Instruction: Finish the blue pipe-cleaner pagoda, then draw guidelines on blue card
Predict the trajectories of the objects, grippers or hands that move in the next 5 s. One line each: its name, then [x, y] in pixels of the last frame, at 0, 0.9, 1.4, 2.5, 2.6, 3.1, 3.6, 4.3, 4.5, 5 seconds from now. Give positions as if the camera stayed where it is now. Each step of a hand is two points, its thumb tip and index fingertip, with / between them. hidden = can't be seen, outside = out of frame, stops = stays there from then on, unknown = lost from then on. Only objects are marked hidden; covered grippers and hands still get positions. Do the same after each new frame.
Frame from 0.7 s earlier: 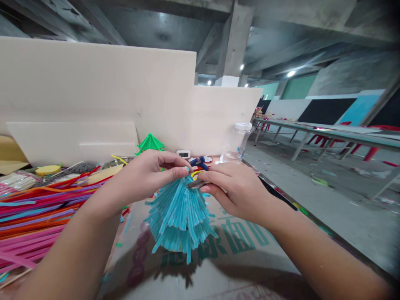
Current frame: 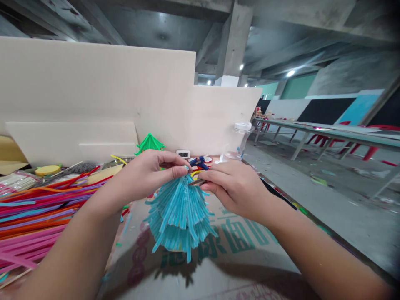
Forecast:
right hand: [203, 184]/[199, 179] [200, 186]/[197, 182] [205, 184]/[201, 177] [203, 194]/[200, 186] [202, 192]/[199, 185] [205, 187]/[203, 181] stops

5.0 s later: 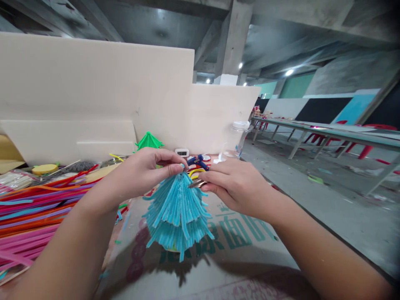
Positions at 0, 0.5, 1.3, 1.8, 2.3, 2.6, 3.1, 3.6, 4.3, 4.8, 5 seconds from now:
blue pipe-cleaner pagoda: [178, 212] [177, 212] [169, 204] [175, 206] [176, 207] [175, 207] [175, 206] [175, 206] [181, 200] stops
small metal snips: [198, 183] [205, 178] [211, 167] [204, 176] [192, 183] [192, 182] [192, 182] [199, 178] [203, 166] hidden hidden
left hand: [185, 166]/[184, 170] [184, 167]/[184, 170] [176, 161]/[177, 164] [182, 164]/[184, 167] [184, 165]/[186, 168] [184, 165]/[187, 169] [184, 164]/[185, 167] [183, 165]/[186, 167] [146, 176]/[142, 184] [87, 240]/[102, 209] [77, 232]/[85, 229]
right hand: [202, 184]/[201, 183] [208, 177]/[205, 175] [214, 166]/[211, 164] [204, 178]/[200, 170] [195, 186]/[193, 178] [194, 185]/[194, 179] [194, 187]/[195, 180] [199, 179]/[196, 173] [201, 172]/[197, 164] [200, 184]/[194, 178] [199, 185]/[193, 180]

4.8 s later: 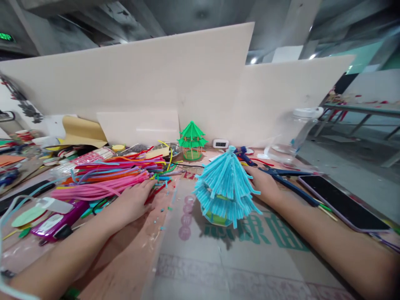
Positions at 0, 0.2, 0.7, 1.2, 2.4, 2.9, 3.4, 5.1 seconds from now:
left hand: [149, 202]/[157, 182] [143, 195]/[147, 194] [137, 161]/[137, 158] unknown
right hand: [243, 176]/[236, 169] [241, 177]/[234, 172] [238, 180]/[232, 175] [238, 182]/[233, 178] [238, 185]/[235, 185] [239, 185]/[237, 186] [238, 185]/[236, 185] [234, 187]/[232, 180]

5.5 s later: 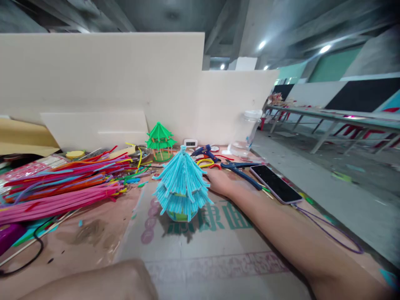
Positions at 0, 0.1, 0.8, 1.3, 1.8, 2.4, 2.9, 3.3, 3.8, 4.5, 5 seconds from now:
small metal snips: hidden hidden [220, 140] [203, 168] [200, 171] [201, 172] stops
left hand: outside [167, 219]/[167, 221] [199, 149]/[194, 157] [193, 150]/[185, 159] [194, 151]/[186, 160] [194, 151]/[186, 160] [196, 152]/[187, 160] [197, 152]/[188, 161] [196, 152]/[187, 160] [197, 152]/[186, 161] [194, 150]/[193, 158]
right hand: [199, 181]/[199, 174] [199, 181]/[198, 174] [219, 143]/[212, 142] [207, 169]/[205, 166] [204, 172]/[203, 170] [205, 173]/[205, 169] [206, 173]/[209, 173] stops

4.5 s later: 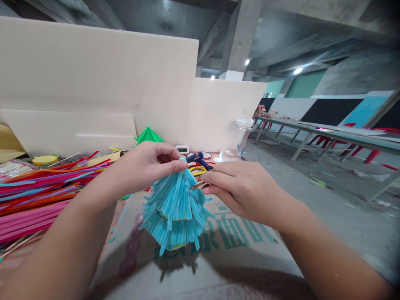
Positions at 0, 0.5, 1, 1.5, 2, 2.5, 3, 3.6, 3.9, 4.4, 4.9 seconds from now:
blue pipe-cleaner pagoda: [176, 208] [179, 206] [180, 205] [174, 212] [170, 204] [170, 206] stops
small metal snips: [199, 186] [197, 188] [197, 185] [208, 180] [204, 181] [196, 184] [196, 186] stops
left hand: [191, 163]/[178, 173] [187, 162]/[186, 169] [188, 161]/[187, 163] [194, 161]/[192, 170] [186, 157]/[184, 164] [187, 161]/[184, 168] [188, 162]/[183, 170] [190, 162]/[185, 170] stops
right hand: [205, 187]/[204, 185] [202, 190]/[204, 188] [201, 186]/[202, 187] [213, 182]/[206, 178] [205, 186]/[200, 178] [199, 191]/[197, 181] [198, 191]/[198, 184] [199, 191]/[202, 187] stops

